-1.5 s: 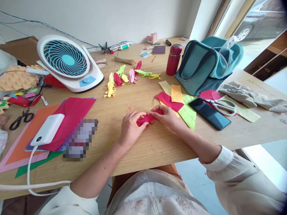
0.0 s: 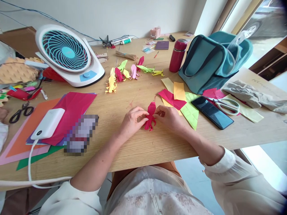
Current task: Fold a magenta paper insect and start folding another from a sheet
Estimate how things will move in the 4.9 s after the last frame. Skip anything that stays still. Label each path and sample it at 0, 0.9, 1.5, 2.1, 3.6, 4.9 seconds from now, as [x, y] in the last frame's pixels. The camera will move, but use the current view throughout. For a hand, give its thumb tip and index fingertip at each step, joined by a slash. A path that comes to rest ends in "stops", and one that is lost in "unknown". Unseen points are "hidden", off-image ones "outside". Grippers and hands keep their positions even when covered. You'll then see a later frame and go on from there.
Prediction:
magenta paper insect: [151, 115] [150, 116] [150, 117] [150, 117] [150, 116] [138, 109]
left hand: [146, 118]/[149, 116] [147, 121]/[150, 117] [147, 121]/[150, 118] [148, 121]/[150, 118] [144, 115]/[143, 117] [139, 103]/[134, 107]

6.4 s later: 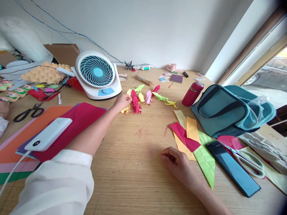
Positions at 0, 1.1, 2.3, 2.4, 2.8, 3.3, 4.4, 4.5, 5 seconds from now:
left hand: [131, 103]/[132, 102] [124, 113]/[124, 108] [138, 133]/[136, 120] [138, 134]/[136, 120] [138, 134]/[139, 123] [138, 134]/[143, 125] [142, 138]/[147, 130] [142, 138]/[147, 131] [140, 137]/[144, 131]
right hand: [165, 157]/[162, 159] [138, 112]/[138, 109] [142, 133]/[142, 132] [142, 133]/[142, 132] [142, 132]/[141, 131] [142, 133]/[140, 131] [166, 136]/[162, 134] [178, 131]/[173, 129] [218, 147]/[215, 142]

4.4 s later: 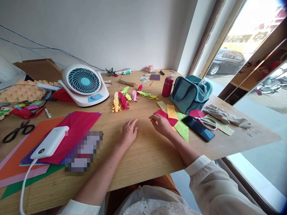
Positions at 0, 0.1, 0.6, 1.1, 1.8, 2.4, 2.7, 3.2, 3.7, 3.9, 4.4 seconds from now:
lime green paper piece: [183, 127] [183, 127] [183, 127] [183, 127] [183, 127] [178, 119] [178, 119] [175, 117] [172, 114] [170, 114] [166, 114]
magenta paper strip: [168, 118] [168, 118] [168, 118] [168, 118] [168, 118] [164, 117] [163, 117] [161, 116] [157, 114] [154, 113] [154, 113]
short orange-yellow paper strip: [172, 112] [172, 112] [172, 112] [172, 112] [172, 112] [170, 110] [168, 110] [166, 109] [160, 107] [154, 106] [154, 106]
long orange-yellow paper strip: [167, 126] [167, 126] [167, 126] [167, 126] [167, 126] [165, 124] [164, 124] [162, 123] [158, 121] [153, 119] [153, 119]
left hand: [135, 127]/[138, 120] [135, 128]/[137, 121] [133, 127]/[136, 122] [134, 128]/[136, 122] [135, 130]/[138, 125] stops
right hand: [152, 120]/[149, 119] [160, 114]/[157, 114] [186, 117]/[184, 115] [187, 133]/[187, 129] [178, 132]/[183, 131] [176, 129]/[178, 129] [176, 131]/[177, 131] [172, 128]/[173, 125] [169, 125]/[169, 121] [167, 124]/[166, 119] [159, 126]/[157, 120]

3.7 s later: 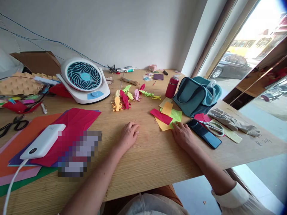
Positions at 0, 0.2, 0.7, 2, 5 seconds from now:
creased magenta paper sheet: [72, 128] [72, 128] [72, 128] [67, 127] [40, 118]
left hand: [136, 131]/[139, 127] [136, 131]/[139, 127] [136, 132]/[140, 127] [97, 118]/[90, 113] [38, 102]/[26, 106]
right hand: [173, 128]/[173, 124] [170, 127]/[170, 121] [162, 129]/[160, 122] [158, 135]/[152, 133] [158, 133]/[156, 136]

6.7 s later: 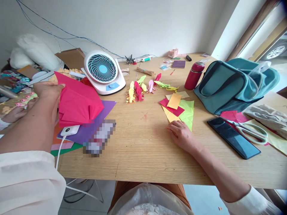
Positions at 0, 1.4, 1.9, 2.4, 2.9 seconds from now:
creased magenta paper sheet: [77, 102] [91, 110] [90, 93] [88, 67] [162, 124]
second magenta paper sheet: hidden [112, 108] [102, 113] stops
left hand: [75, 89]/[72, 101] [91, 97]/[87, 101] unknown
right hand: [169, 129]/[167, 132] [169, 129]/[167, 132] [169, 129]/[167, 132] [166, 130]/[163, 128] [181, 119]/[170, 117]

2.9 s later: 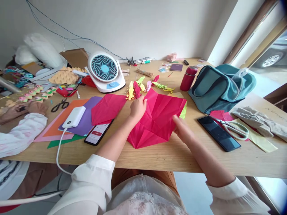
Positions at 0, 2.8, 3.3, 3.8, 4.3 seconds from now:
creased magenta paper sheet: [156, 119] [154, 118] [153, 119] [150, 119] [150, 111]
second magenta paper sheet: [108, 109] [97, 105] [96, 107] stops
left hand: [146, 99]/[147, 103] [113, 107]/[106, 97] [126, 109]/[121, 103] [132, 103]/[140, 105] [136, 110]/[135, 111]
right hand: [171, 114]/[164, 114] [163, 119]/[163, 119] [162, 119]/[162, 118] [162, 115]/[164, 118] [164, 117]/[166, 112]

